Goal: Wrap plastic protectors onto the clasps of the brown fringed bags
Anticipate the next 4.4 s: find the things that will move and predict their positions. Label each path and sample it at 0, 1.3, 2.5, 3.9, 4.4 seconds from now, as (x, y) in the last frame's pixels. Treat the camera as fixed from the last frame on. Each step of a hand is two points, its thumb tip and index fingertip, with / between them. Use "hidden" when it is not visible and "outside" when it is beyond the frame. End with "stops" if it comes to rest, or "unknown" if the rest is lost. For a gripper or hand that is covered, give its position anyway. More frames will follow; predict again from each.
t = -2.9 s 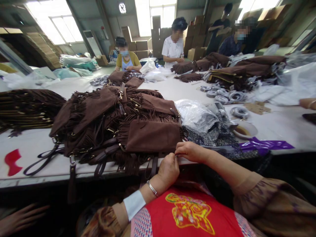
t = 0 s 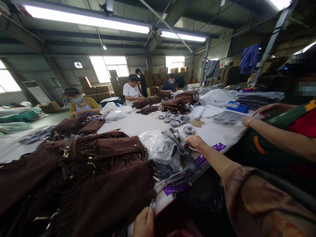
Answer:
small translucent plastic protector: (152, 205) (152, 212) (153, 212) (155, 213) (151, 214)
left hand: (151, 208)/(151, 220) (151, 215)/(155, 221) (152, 211)/(156, 224) (155, 215)/(159, 226) (151, 214)/(155, 226)
right hand: (185, 138)/(187, 142) (151, 211)/(157, 217) (154, 212)/(157, 218) (157, 210)/(161, 220) (151, 210)/(149, 213)

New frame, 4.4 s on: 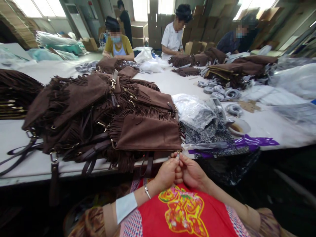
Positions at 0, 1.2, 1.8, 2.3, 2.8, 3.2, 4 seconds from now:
brown fringed bag: (149, 134) (180, 124) (154, 96) hidden hidden hidden hidden
brown fringed bag: (153, 98) hidden hidden (161, 97) (185, 102) (207, 113) (158, 112)
left hand: (180, 157)/(180, 165) (179, 116)/(175, 114) (150, 86)/(149, 84) (155, 84)/(157, 85) (164, 72)/(172, 70) (117, 102)/(139, 103) (165, 144)/(165, 148)

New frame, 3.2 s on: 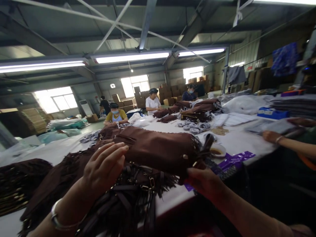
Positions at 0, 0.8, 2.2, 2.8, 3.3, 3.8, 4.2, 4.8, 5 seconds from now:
brown fringed bag: (158, 151) (148, 160) stops
small translucent plastic protector: hidden hidden hidden (174, 183) (176, 188) (176, 187) (175, 187) (177, 192) (177, 192)
left hand: (123, 158)/(130, 156) (161, 184)/(163, 189) unknown
right hand: (184, 169)/(182, 162) (164, 180)/(164, 181) (180, 153)/(180, 153) (179, 182)/(180, 183) (176, 184)/(178, 188) (182, 150)/(184, 152) (182, 152)/(183, 153) (178, 186)/(181, 191) (181, 193)/(185, 197)

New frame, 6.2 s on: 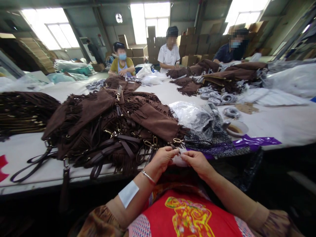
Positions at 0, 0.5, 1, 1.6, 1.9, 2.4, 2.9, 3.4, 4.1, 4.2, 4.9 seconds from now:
small translucent plastic protector: (180, 158) (178, 155) (176, 157) (179, 159) (180, 159) (176, 157) (177, 155) (176, 157) (174, 158) (174, 157) (172, 155)
left hand: (181, 150)/(177, 152) (179, 149)/(173, 153) (169, 141)/(169, 151) (176, 145)/(173, 149) (170, 142)/(172, 151) (174, 143)/(172, 146) (175, 145)/(174, 146) (173, 149)/(173, 149) (168, 150)/(172, 149) (170, 151)/(173, 150) (168, 149)/(170, 150)
right hand: (179, 156)/(179, 159) (180, 154)/(180, 160) (176, 154)/(178, 158) (178, 150)/(179, 157) (177, 148)/(177, 154) (176, 146)/(177, 154) stops

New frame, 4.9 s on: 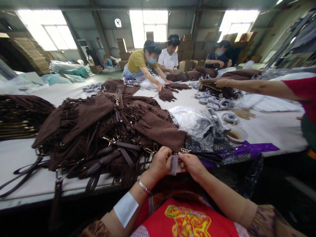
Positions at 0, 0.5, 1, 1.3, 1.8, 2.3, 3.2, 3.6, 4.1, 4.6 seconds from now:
small translucent plastic protector: (174, 165) (177, 167) (179, 168) (180, 168) (174, 164) (176, 165) (176, 164) stops
left hand: (171, 157)/(173, 159) (171, 160)/(173, 161) (175, 161)/(175, 161) (175, 161)/(175, 161) (171, 158)/(171, 158) (173, 154)/(170, 156) (169, 165)/(172, 167) (170, 166)/(173, 168) (173, 163)/(172, 164) (171, 163)/(173, 166)
right hand: (178, 153)/(179, 161) (178, 158)/(179, 161) (179, 159)/(180, 160) (178, 159)/(178, 160) (175, 160)/(178, 164) (178, 161)/(178, 162) (175, 159)/(179, 166) (176, 157)/(177, 160) (181, 160)/(180, 159) (178, 161)/(177, 161)

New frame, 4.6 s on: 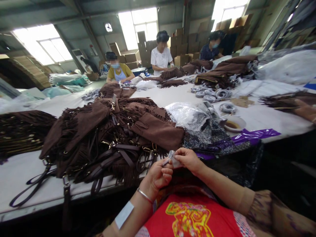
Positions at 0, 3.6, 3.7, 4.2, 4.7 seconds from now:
right hand: (175, 157)/(175, 157) (171, 163)/(170, 164) (170, 163)/(171, 162) (223, 110)/(221, 112) (225, 119)/(224, 122)

